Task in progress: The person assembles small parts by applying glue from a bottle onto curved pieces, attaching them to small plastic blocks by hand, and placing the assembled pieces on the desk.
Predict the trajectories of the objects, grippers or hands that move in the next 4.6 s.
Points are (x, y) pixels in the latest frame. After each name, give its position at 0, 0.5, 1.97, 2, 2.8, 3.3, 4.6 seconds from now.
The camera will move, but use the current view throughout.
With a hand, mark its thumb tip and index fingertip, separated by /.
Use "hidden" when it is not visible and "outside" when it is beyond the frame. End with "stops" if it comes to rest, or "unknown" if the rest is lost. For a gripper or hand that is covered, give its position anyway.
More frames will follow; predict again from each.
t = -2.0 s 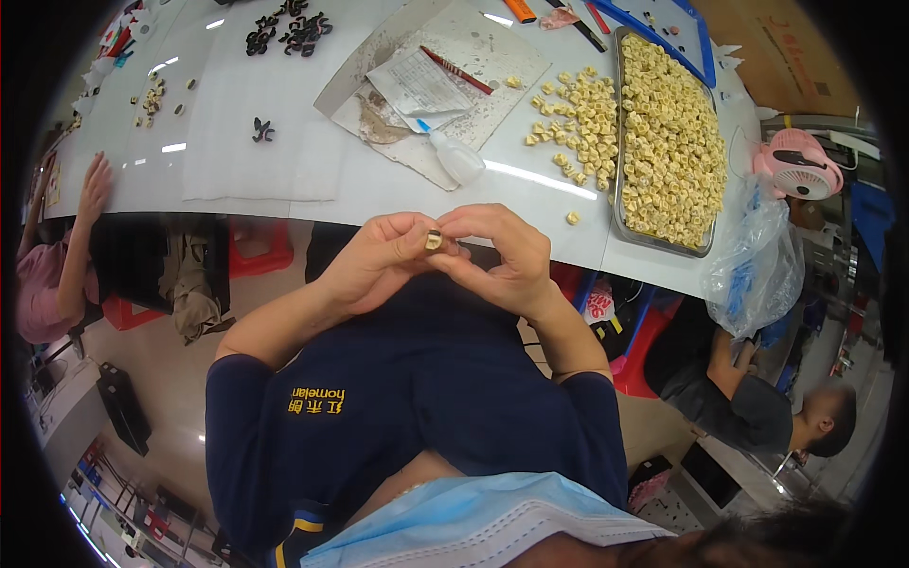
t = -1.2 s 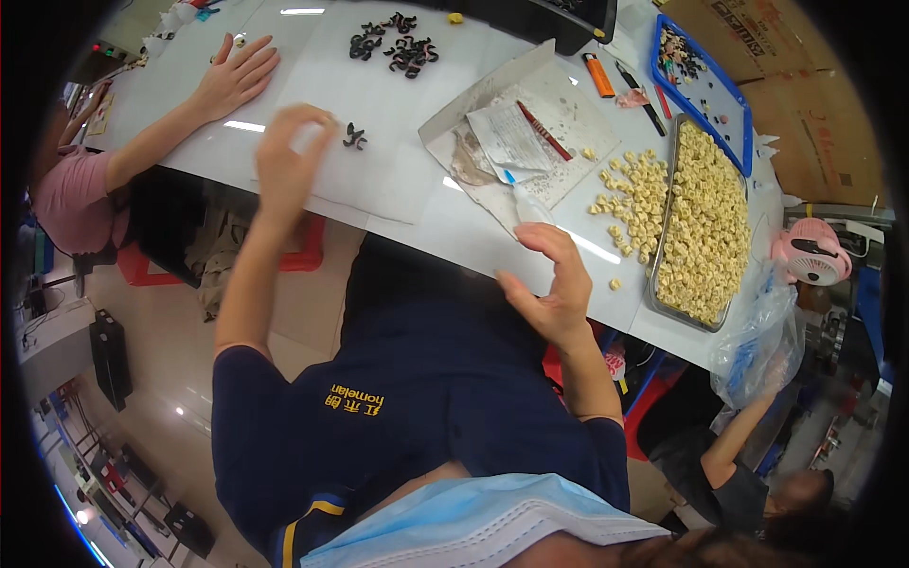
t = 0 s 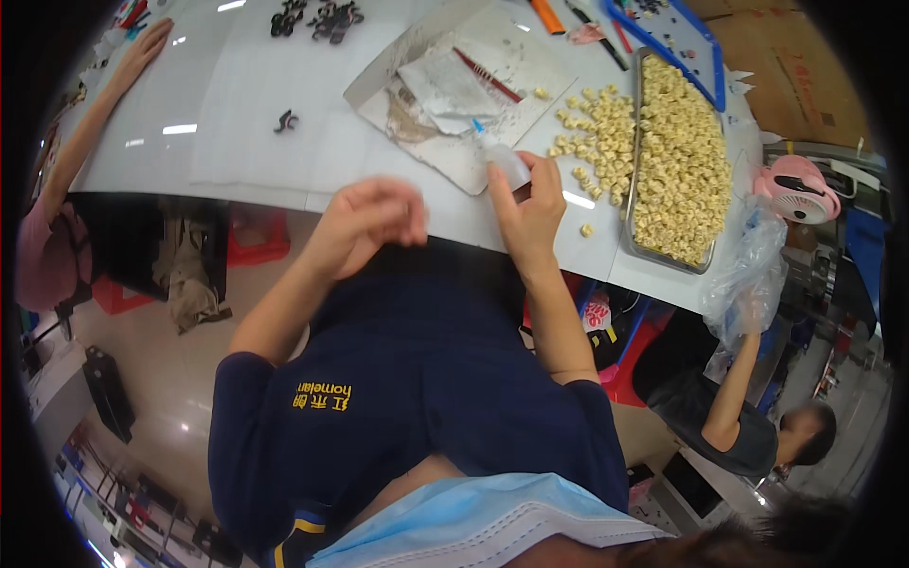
left hand: (394, 204)/(413, 195) (369, 254)/(375, 241) (433, 237)/(439, 225) (437, 231)/(443, 221) (425, 203)/(424, 181) (289, 188)/(290, 181) (278, 137)/(275, 118)
right hand: (494, 167)/(515, 155) (501, 169)/(521, 159) (498, 165)/(522, 151) (497, 164)/(520, 151) (497, 166)/(519, 152) (502, 178)/(516, 166) (503, 184)/(517, 170)

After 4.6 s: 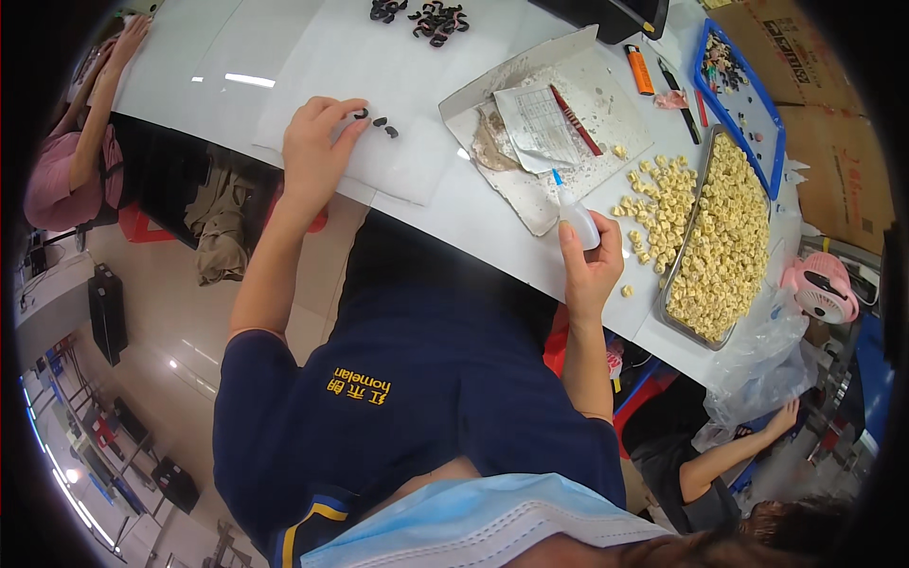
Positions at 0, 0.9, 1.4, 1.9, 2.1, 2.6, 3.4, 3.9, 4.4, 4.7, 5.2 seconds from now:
glue bottle with blue nozzle: (578, 223) (604, 254) (601, 301) (590, 306) (589, 306) (593, 310) (594, 306) (560, 198) (530, 211) stops
small cream plastic block: hidden hidden hidden hidden hidden hidden hidden hidden hidden (560, 275) (524, 271)
small black curved piece: (361, 112) (501, 238) (508, 262) (507, 266) (507, 267) (504, 266) (500, 259) (489, 245) (502, 256) (516, 263) (512, 264)
left hand: (355, 122)/(356, 102) (490, 249)/(499, 224) (497, 275)/(510, 249) unknown
right hand: (564, 227)/(579, 216) (607, 256)/(606, 245) (595, 294)/(599, 288) (578, 294)/(590, 289) (577, 293)/(588, 288) (585, 298)/(593, 293) (585, 294)/(591, 290) (570, 212)/(585, 198) (617, 220)/(623, 205) (545, 280)/(560, 255) (526, 271)/(530, 249)

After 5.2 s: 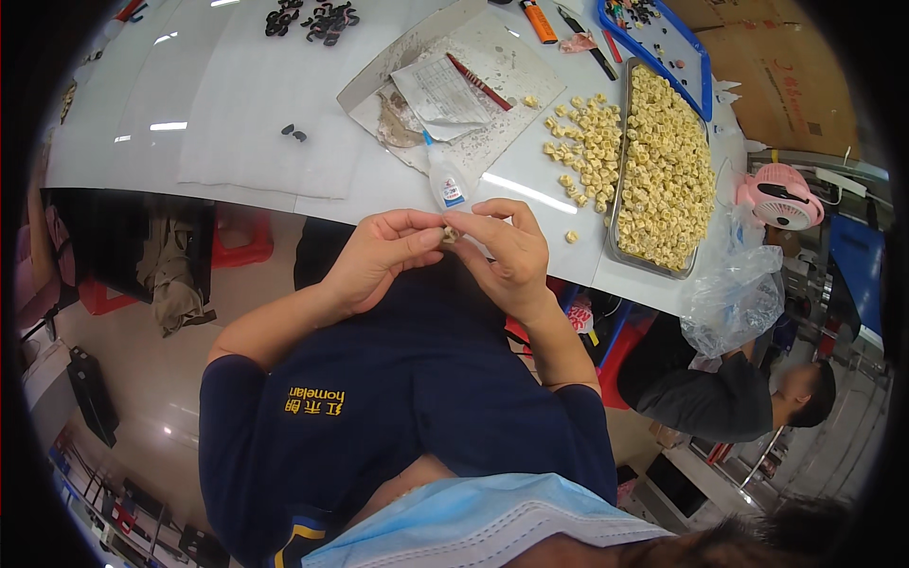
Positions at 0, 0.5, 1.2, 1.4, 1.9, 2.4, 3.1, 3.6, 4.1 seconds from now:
glue bottle with blue nozzle: (447, 177) (447, 177) (447, 177) (447, 177) (447, 177) (447, 177) (450, 179) (464, 185) (530, 235)
small cream plastic block: (449, 234) (450, 270) (459, 261) (451, 239) (423, 223) (230, 103) (161, 91) stops
small black curved piece: (442, 234) (438, 274) (446, 240) (448, 230) (424, 217) hidden hidden hidden hidden
small black curved piece: (287, 129) (287, 129) (287, 129) (287, 129) (287, 129) (287, 129) hidden hidden (430, 227)
left hand: (429, 237)/(444, 222) (430, 278)/(448, 255) (442, 259)/(458, 252) (430, 227)/(461, 234) (406, 211)/(436, 224) (228, 108)/(225, 100) (292, 99)/(311, 87) (297, 107)/(292, 92) (422, 237)/(431, 213)
right hand: (458, 238)/(452, 213) (448, 281)/(450, 257) (452, 267)/(467, 246) (454, 251)/(469, 229) (437, 232)/(443, 210) (447, 217)/(480, 167) (453, 203)/(474, 175) (456, 199)/(477, 179) (527, 239)/(531, 226)

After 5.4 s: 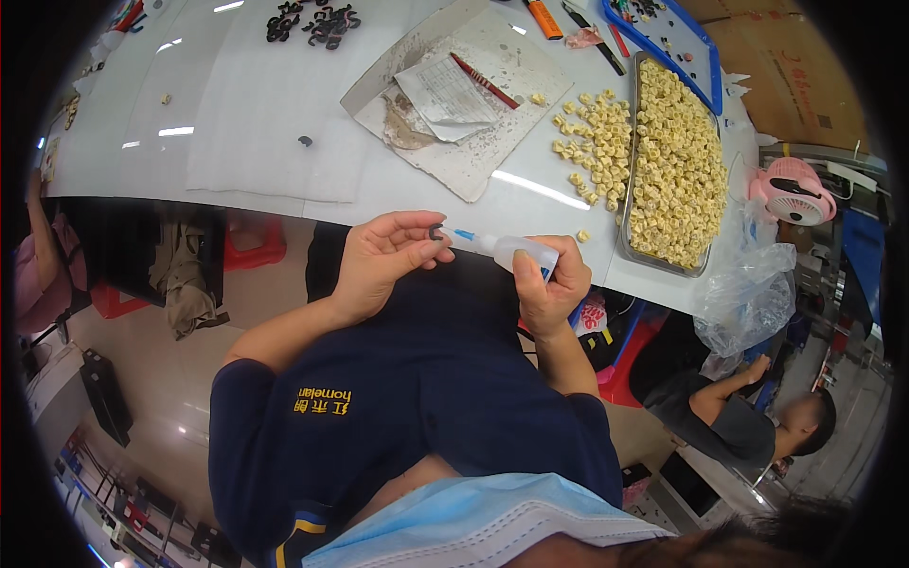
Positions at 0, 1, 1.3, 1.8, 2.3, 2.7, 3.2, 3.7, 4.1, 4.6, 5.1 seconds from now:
glue bottle with blue nozzle: (523, 257) (530, 254) (499, 147) (480, 146) stops
small cream plastic block: (582, 236) (582, 236) (582, 236) (582, 233) (475, 261) (467, 259) (456, 275) (465, 294) (461, 258) (442, 245) (186, 109)
small black curved piece: (435, 231) (428, 227) (422, 223) (437, 225) (456, 243) (455, 253) (448, 278) (461, 290) (462, 250) (443, 238) hidden
left hand: (431, 244)/(440, 218) (424, 241)/(430, 213) (419, 239)/(424, 209) (431, 237)/(438, 210) (448, 253)/(459, 233) (444, 256)/(458, 242) (444, 274)/(463, 258) (454, 301)/(466, 282) (450, 242)/(479, 255) (430, 233)/(461, 241) (192, 102)/(183, 95)
right hand: (513, 251)/(527, 245) (523, 251)/(531, 244) (499, 154)/(512, 150) (584, 240)/(592, 224) (466, 269)/(481, 244) (464, 267)/(468, 237) (452, 280)/(463, 253) (457, 312)/(472, 286) (464, 271)/(474, 246) (447, 254)/(456, 238) (508, 217)/(521, 200)

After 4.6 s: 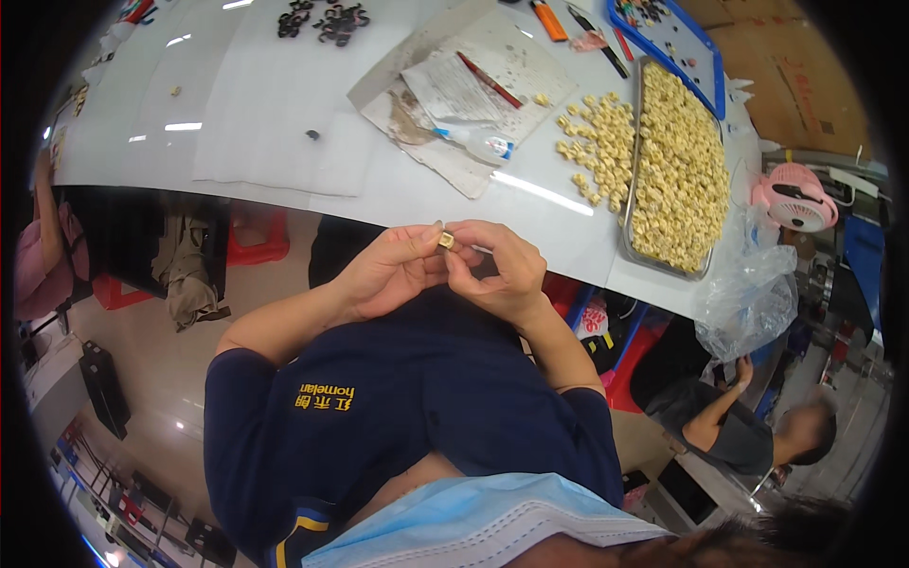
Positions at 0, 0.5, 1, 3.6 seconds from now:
glue bottle with blue nozzle: (483, 143) (483, 143) (483, 143) (525, 264)
small cream plastic block: (446, 240) (196, 101) stops
small black curved piece: (313, 135) (313, 135) (319, 122) (440, 234)
left hand: (434, 228)/(465, 238) (203, 95)/(194, 88) (330, 128)/(330, 117) (433, 248)/(441, 221)
right hand: (451, 250)/(460, 234) (511, 216)/(524, 199) (527, 192)/(534, 181) (501, 261)/(519, 258)

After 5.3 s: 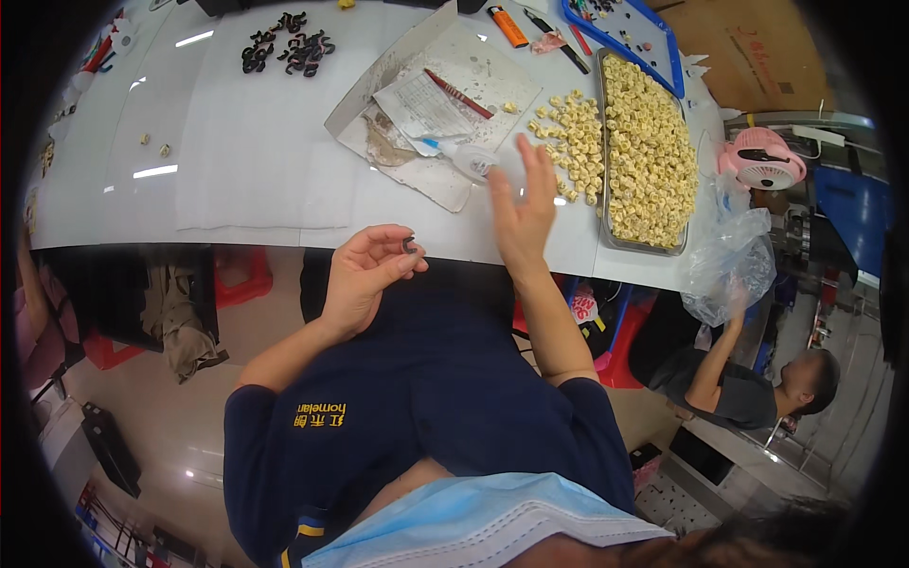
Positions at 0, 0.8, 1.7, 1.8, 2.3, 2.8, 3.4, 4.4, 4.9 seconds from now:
small cream plastic block: hidden (490, 228) (470, 286) (472, 294) (490, 281) (473, 266) (227, 146) (168, 139) (168, 139)
small black curved piece: (409, 243) (432, 244) (453, 285) (454, 291) (472, 271) (457, 254) hidden hidden hidden
small black curved piece: hidden hidden hidden hidden hidden hidden hidden (279, 113) (342, 201)
left hand: (405, 259)/(406, 232) (428, 257)/(433, 233) (449, 286)/(461, 270) (450, 295)/(459, 277) (467, 280)/(474, 270) (448, 249)/(469, 260) (230, 156)/(225, 151) (265, 124)/(260, 104) (332, 207)/(327, 190)
right hand: (498, 169)/(522, 145) (495, 223)/(504, 206) (464, 287)/(463, 263) (465, 296)/(465, 273) (471, 291)/(478, 267) (468, 268)/(474, 250) (470, 234)/(486, 197) (513, 198)/(516, 187) (479, 179)/(489, 154)

